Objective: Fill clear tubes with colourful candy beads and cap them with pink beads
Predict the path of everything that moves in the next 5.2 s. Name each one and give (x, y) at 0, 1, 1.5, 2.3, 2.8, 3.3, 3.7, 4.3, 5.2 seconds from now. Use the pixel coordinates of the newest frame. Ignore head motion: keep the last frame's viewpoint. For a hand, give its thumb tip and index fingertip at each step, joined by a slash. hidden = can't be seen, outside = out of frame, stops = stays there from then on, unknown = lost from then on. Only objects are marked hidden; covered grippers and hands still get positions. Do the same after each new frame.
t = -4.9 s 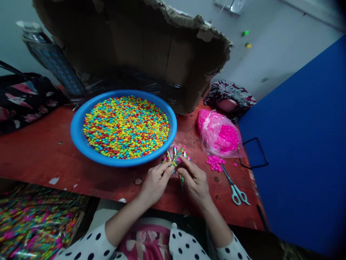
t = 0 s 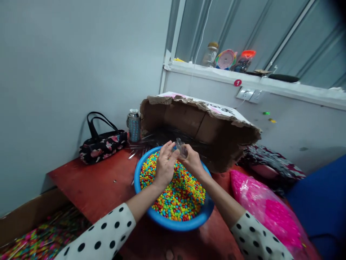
bundle of clear tubes: (181, 148) (173, 151) (167, 150) (156, 142) (174, 146) (174, 153) (176, 154) (181, 162) (181, 167)
left hand: (178, 152)/(177, 146) (179, 148)/(177, 146) (167, 138)/(163, 141) (165, 137)/(157, 135) (177, 150)/(175, 145) (184, 147)/(178, 140) (189, 150)/(182, 146) (189, 156)/(184, 150) (189, 163)/(183, 161)
right hand: (178, 156)/(179, 149) (174, 157)/(176, 150) (176, 163)/(174, 154) (187, 152)/(192, 148) (191, 146)/(189, 146) (182, 150)/(181, 159) (182, 156)/(182, 155) (189, 146)/(187, 142) (202, 147)/(212, 147)

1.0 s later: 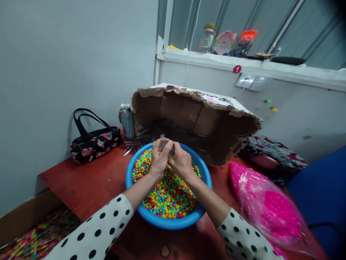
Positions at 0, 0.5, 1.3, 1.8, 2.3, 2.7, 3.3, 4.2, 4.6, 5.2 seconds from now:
bundle of clear tubes: (165, 147) (160, 145) (145, 138) (167, 141) (166, 148) (169, 149) (174, 158) (175, 163) (175, 162) (169, 155)
left hand: (172, 143)/(170, 141) (157, 133)/(154, 136) (154, 132)/(146, 130) (170, 145)/(168, 140) (176, 141)/(171, 134) (182, 144)/(175, 141) (183, 151)/(177, 145) (183, 158)/(177, 156) (182, 158)/(177, 154) (176, 150)/(171, 146)
right hand: (167, 152)/(170, 145) (171, 158)/(169, 150) (182, 146)/(187, 142) (184, 140)/(183, 141) (175, 145)/(176, 154) (176, 151)/(177, 150) (183, 140)/(181, 136) (200, 140)/(210, 140) (202, 141)/(203, 141) (199, 153)/(196, 145)

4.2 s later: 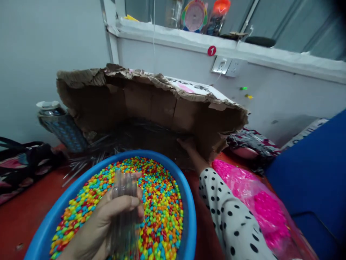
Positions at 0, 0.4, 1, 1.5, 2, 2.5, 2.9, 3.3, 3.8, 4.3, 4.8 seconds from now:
bundle of clear tubes: (125, 213) (125, 211) (115, 197) (140, 257) outside hidden outside outside outside outside outside
left hand: (140, 200)/(135, 190) (139, 198)/(134, 187) (127, 186)/(122, 176) (141, 237)/(166, 242) unknown
right hand: (178, 141)/(190, 138) (181, 142)/(181, 142) (170, 179)/(166, 161) (155, 238)/(148, 227) (223, 252)/(208, 225) unknown

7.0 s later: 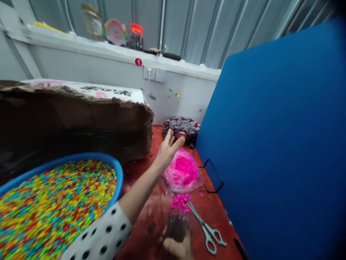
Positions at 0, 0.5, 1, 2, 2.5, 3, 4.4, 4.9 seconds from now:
bundle of clear tubes: (177, 225) (144, 227) (107, 216) (77, 194) (70, 191) (67, 191) hidden hidden
left hand: (182, 135)/(170, 127) (157, 235)/(147, 195) (54, 241)/(83, 192) unknown
right hand: (164, 244)/(165, 233) (130, 252)/(136, 222) (87, 253)/(97, 217) (86, 198)/(84, 196) (77, 202)/(79, 195) (77, 206)/(77, 191) unknown

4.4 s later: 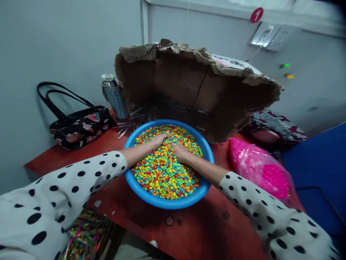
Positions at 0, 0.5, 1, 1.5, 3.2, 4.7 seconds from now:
bundle of clear tubes: hidden hidden (170, 143) (182, 140) (166, 141) (168, 141)

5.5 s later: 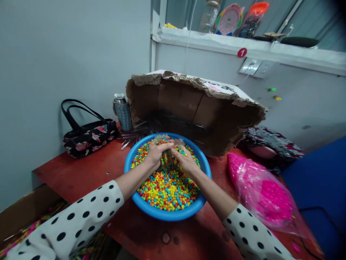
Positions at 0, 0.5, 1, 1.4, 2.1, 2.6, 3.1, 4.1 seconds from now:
bundle of clear tubes: (167, 152) (159, 149) (155, 147) (159, 149) (163, 150) (166, 151) stops
left hand: (174, 144)/(170, 139) (170, 142)/(165, 139) (164, 137)/(160, 134) (168, 140)/(165, 138) (172, 144)/(168, 141) (172, 145)/(168, 141) (170, 140)/(166, 141) (174, 144)/(169, 138)

